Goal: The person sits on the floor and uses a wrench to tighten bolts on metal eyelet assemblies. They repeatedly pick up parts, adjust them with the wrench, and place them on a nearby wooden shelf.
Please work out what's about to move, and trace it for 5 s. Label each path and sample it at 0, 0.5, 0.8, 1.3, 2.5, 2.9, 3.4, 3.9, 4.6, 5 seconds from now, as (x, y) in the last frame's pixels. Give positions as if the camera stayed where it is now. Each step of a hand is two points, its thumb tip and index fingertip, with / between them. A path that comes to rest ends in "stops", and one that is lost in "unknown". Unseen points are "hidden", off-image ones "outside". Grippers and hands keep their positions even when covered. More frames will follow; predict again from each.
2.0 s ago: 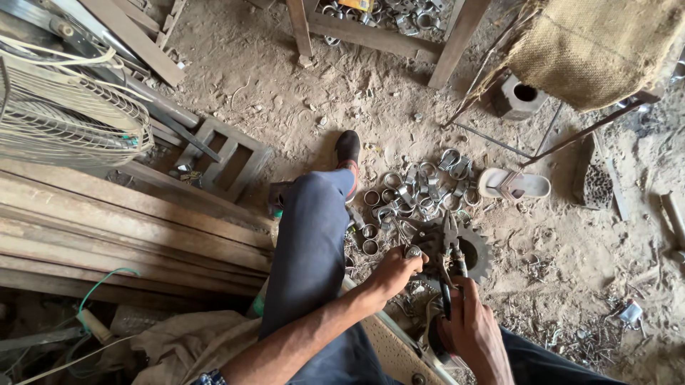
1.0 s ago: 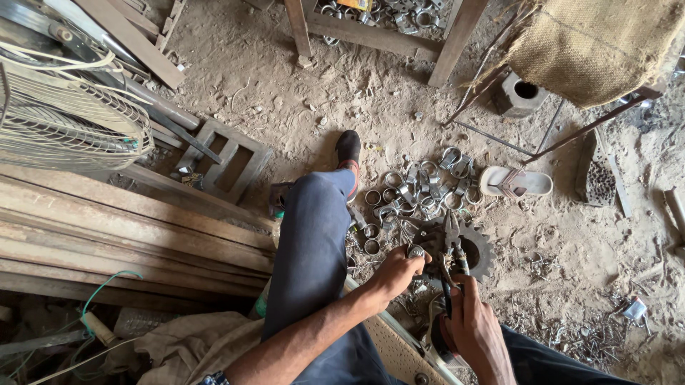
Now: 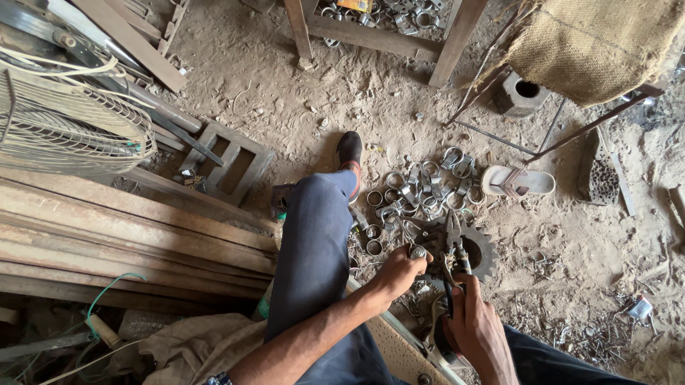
steel shackle eyelet assembly with flat bracket: (418, 252) (406, 253) (407, 285) (419, 316) (444, 308) (432, 264) (420, 284) (427, 316) (435, 327) (404, 305)
steel open-ended wrench: (451, 278) (454, 292) (471, 305) (436, 272) (470, 273) (483, 273) (481, 289) (441, 286) (475, 303) (451, 293)
left hand: (424, 265)/(409, 277) (410, 271)/(412, 272) (400, 300)/(401, 295) (404, 328)/(415, 314) (433, 323)/(446, 309) (430, 290)/(440, 280) (407, 301)/(401, 295) (408, 327)/(404, 315) (429, 341)/(439, 322) (402, 322)/(420, 313)
right hand: (455, 292)/(457, 282) (460, 291)/(463, 281) (499, 285)/(487, 291) (437, 243)/(437, 264) (476, 252)/(464, 251) (518, 270)/(504, 265) (514, 267)/(512, 253) (431, 271)/(428, 252) (471, 291)/(477, 277) (470, 270)/(464, 267)

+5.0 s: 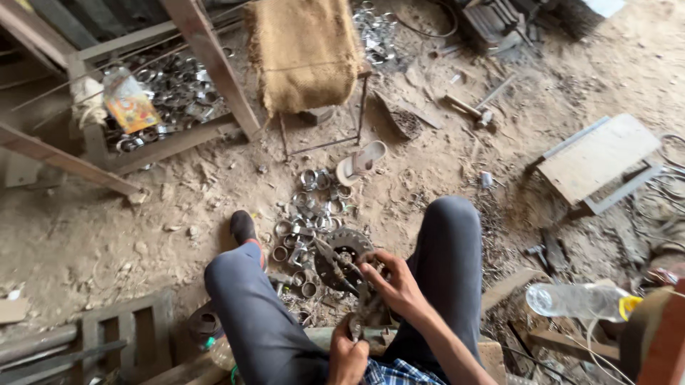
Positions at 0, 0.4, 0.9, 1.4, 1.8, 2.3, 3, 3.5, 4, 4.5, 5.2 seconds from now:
steel shackle eyelet assembly with flat bracket: (354, 326) (342, 332) (328, 312) (319, 304) (315, 302) (313, 300) (292, 301) (291, 303) (294, 297) (309, 298) (303, 302)
steel open-ended wrench: (365, 294) (370, 311) (386, 291) (371, 273) hidden hidden hidden hidden hidden hidden hidden
black-handled pliers: (338, 263) (338, 263) (338, 263) (338, 263) (345, 266) (350, 284) (346, 297) (334, 317) (342, 317) (360, 327) (356, 323)
left hand: (363, 341)/(370, 321) (351, 347)/(350, 336) (332, 331)/(338, 312) (333, 315)/(329, 305) (331, 314)/(328, 299) (326, 308)/(319, 296) (305, 303)/(299, 290) (303, 306)/(287, 297) (310, 301)/(294, 299) (322, 306)/(306, 300) (312, 304)/(305, 300)
right hand: (362, 267)/(361, 266) (384, 297)/(387, 299) (405, 248)/(400, 249) (355, 278)/(366, 261) (358, 280)/(370, 266) (350, 300)/(356, 268) (359, 324)/(357, 292) (353, 346)/(336, 325) (357, 341)/(343, 310) (363, 345)/(346, 330) (380, 344)/(356, 329)

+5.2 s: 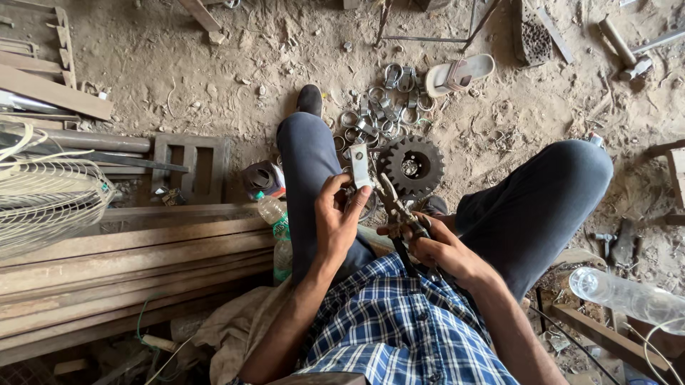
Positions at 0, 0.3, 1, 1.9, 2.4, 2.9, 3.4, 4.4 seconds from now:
steel shackle eyelet assembly with flat bracket: (359, 184) (363, 185) (363, 192) (380, 214) (388, 226) (401, 226) (471, 203) (420, 168)
black-handled pliers: (402, 220) (402, 219) (409, 212) (422, 212) (427, 219) (438, 217) (443, 220) (401, 211)
left hand: (368, 188)/(360, 183) (375, 194)/(368, 182) (354, 185)/(359, 187) (365, 197)/(376, 202) (375, 205)/(385, 227) (383, 202)/(393, 227) (382, 202)/(410, 218) (415, 246)/(404, 206)
right hand: (416, 247)/(396, 227) (413, 247)/(396, 233) (417, 246)/(421, 210) (445, 237)/(432, 212) (447, 233)/(443, 212) (455, 230)/(447, 194) (442, 240)/(427, 207) (401, 221)/(401, 196)

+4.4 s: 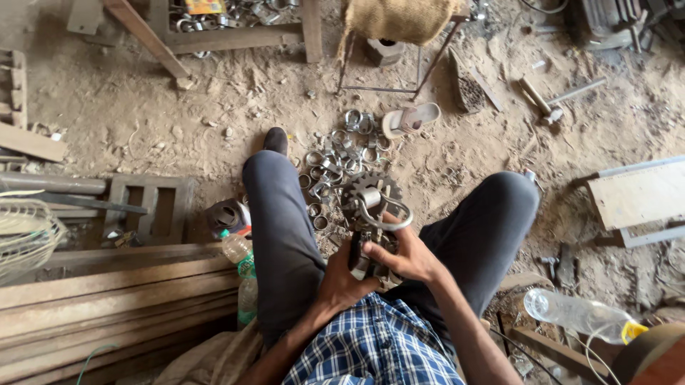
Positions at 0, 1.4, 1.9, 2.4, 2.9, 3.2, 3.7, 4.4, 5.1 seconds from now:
steel shackle eyelet assembly with flat bracket: (377, 205) (364, 204) (329, 205) (316, 218) (321, 218) (324, 208) (317, 188) (351, 210) (333, 186)
steel open-ended wrench: hidden hidden (400, 214) (376, 226) (371, 233) (368, 239) (347, 232) (411, 226) (371, 213)
black-handled pliers: (362, 246) (335, 244) (301, 235) (295, 240) (297, 241) (303, 235) (305, 218) (326, 239) (320, 221)
left hand: (376, 278)/(365, 241) (356, 269)/(357, 264) (306, 232)/(301, 221) (307, 236)/(294, 215) (293, 259)/(292, 217) (307, 238)/(298, 217) (328, 224)/(324, 211) (327, 232)/(315, 224) (338, 234)/(336, 223)
right hand: (362, 256)/(362, 232) (385, 245)/(384, 217) (412, 213)/(402, 203) (395, 210)/(375, 215) (387, 224)/(367, 230) (383, 237)/(375, 259) (350, 271)/(352, 269) (428, 197)/(435, 242) (375, 236)/(380, 250)

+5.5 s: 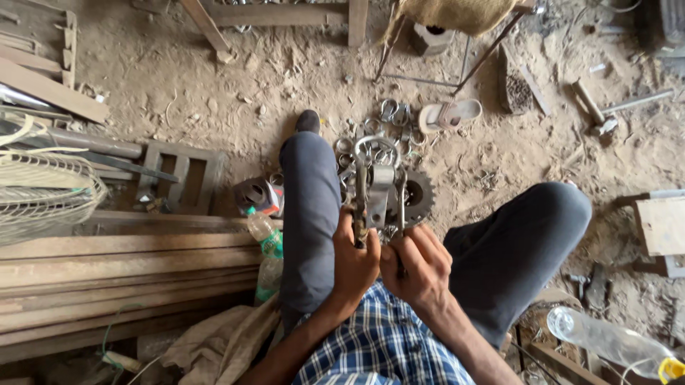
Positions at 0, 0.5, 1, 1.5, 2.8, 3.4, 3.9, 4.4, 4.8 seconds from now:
steel shackle eyelet assembly with flat bracket: (380, 176) (377, 175) (373, 192) (376, 196) (402, 221) (406, 231) (404, 227) (400, 227) (396, 227)
steel open-ended wrench: (402, 214) (399, 209) (410, 214) (422, 220) (430, 245) (420, 245) (422, 236) (432, 216) (424, 218)
black-handled pliers: (361, 211) (359, 209) (357, 226) (358, 219) (383, 237) (385, 244) (384, 238) (378, 241) (376, 240)
left hand: (375, 229)/(368, 214) (373, 230)/(368, 215) (364, 236)/(359, 220) (371, 240)/(370, 229) (378, 257)/(375, 250) (376, 265)/(378, 263) (373, 271)/(378, 261) (376, 264)/(378, 255) (369, 263)/(371, 262)
right hand: (390, 238)/(393, 242) (395, 239)/(393, 244) (448, 211)/(438, 244) (406, 242)/(421, 233) (436, 259)/(443, 250) (414, 266)/(420, 253) (416, 256)/(417, 231) (433, 217)/(435, 219) (428, 209)/(427, 221)

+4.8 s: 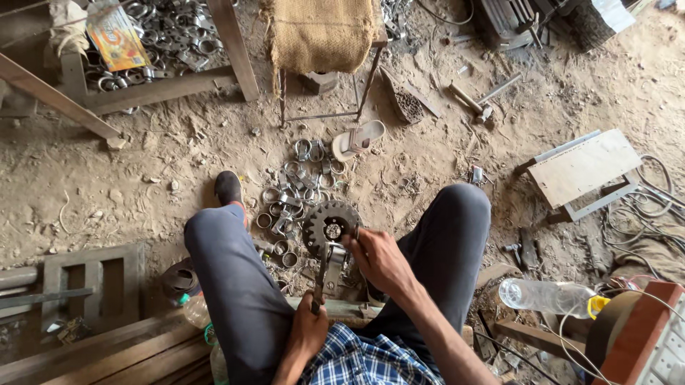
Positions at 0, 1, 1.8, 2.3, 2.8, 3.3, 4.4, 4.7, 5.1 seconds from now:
steel shackle eyelet assembly with flat bracket: (335, 261) (371, 270) (421, 257) (434, 244) (431, 244) (421, 237) (339, 253) (331, 256) (313, 261)
steel open-ended wrench: (350, 248) (387, 257) (446, 263) (468, 255) (468, 254) (453, 244) (365, 226) (367, 237) (366, 228)
black-handled pliers: (320, 280) (333, 291) (325, 256) (322, 241) (327, 231) (324, 235) (275, 273) stops
left hand: (320, 307)/(322, 304) (336, 307)/(339, 282) (319, 251)/(322, 218) (328, 256)/(318, 226) (335, 253)/(321, 225) (340, 252)/(320, 224) (341, 265)/(337, 251) (325, 250)/(327, 236) (299, 248)/(312, 234)
right hand: (350, 240)/(354, 250) (383, 240)/(376, 249) (432, 249)/(429, 253) (459, 238)/(448, 241) (459, 237)/(448, 239) (445, 230)/(436, 234) (345, 232)/(349, 234) (363, 218)/(358, 231) (384, 206)/(377, 217)

